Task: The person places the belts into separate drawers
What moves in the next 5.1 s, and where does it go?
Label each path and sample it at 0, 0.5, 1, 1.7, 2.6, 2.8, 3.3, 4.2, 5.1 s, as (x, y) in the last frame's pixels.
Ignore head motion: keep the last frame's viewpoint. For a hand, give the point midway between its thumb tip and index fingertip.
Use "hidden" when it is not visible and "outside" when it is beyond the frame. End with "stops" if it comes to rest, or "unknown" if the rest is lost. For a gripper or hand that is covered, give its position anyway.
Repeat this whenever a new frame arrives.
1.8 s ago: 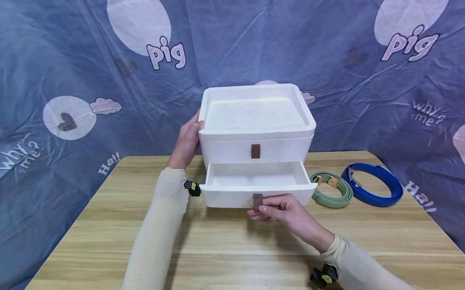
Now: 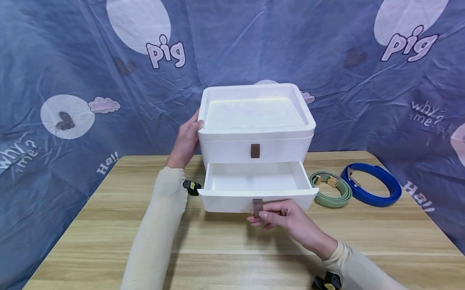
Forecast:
right hand: (261, 217) (261, 219) (261, 221) (261, 224) (261, 226) (261, 226) (262, 227) (262, 228) (263, 231)

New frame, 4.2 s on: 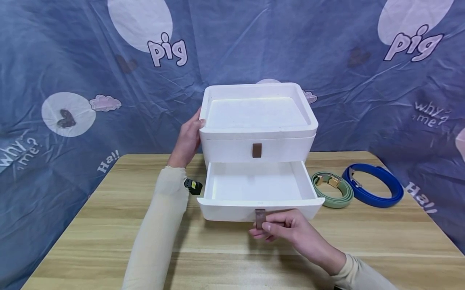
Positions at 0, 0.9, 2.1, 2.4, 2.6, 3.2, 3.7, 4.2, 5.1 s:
right hand: (264, 229) (264, 231) (299, 240) (321, 223) (330, 207) (335, 199) (334, 203) (335, 202) (335, 199)

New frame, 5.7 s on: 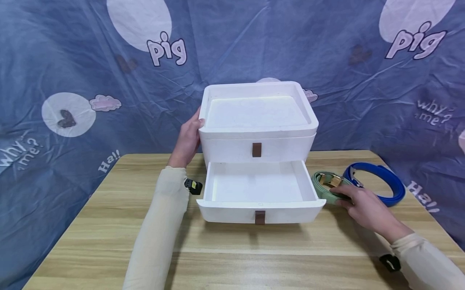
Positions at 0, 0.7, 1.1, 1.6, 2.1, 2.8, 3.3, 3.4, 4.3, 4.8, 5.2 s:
coiled green belt: (332, 187) (339, 181) (346, 174) (344, 171) (335, 173) (321, 176) (305, 176) (301, 177) (278, 179) (272, 180) (270, 179)
right hand: (341, 198) (350, 195) (357, 188) (358, 186) (352, 191) (338, 193) (321, 191) (317, 191) (290, 193) (286, 192) (282, 191)

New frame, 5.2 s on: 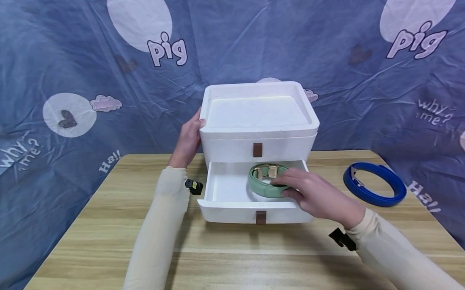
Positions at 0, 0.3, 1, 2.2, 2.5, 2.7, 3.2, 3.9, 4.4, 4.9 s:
right hand: (283, 191) (282, 191) (279, 190) (271, 191) (273, 185) (280, 186) (283, 227) (273, 229) (268, 232) (262, 229)

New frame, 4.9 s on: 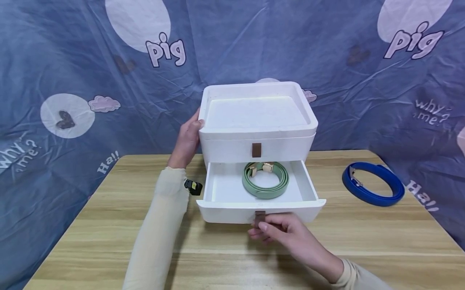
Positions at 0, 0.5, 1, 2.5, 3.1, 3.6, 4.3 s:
white lower drawer with brown tab: (260, 201) (261, 201) (260, 200) (259, 195) (259, 195) (259, 193) (259, 190)
right hand: (261, 229) (261, 226) (260, 224) (259, 217) (259, 216) (259, 214) (259, 210)

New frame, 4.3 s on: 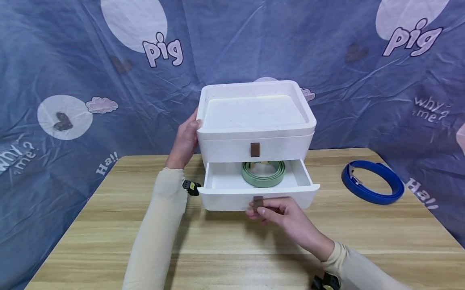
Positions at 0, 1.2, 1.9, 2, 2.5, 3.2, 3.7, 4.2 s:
white lower drawer with brown tab: (258, 190) (258, 186) (258, 184) (258, 184) (258, 182) (257, 180) stops
right hand: (259, 210) (258, 204) (257, 202) (257, 202) (257, 200) (257, 198) (256, 196) (256, 194)

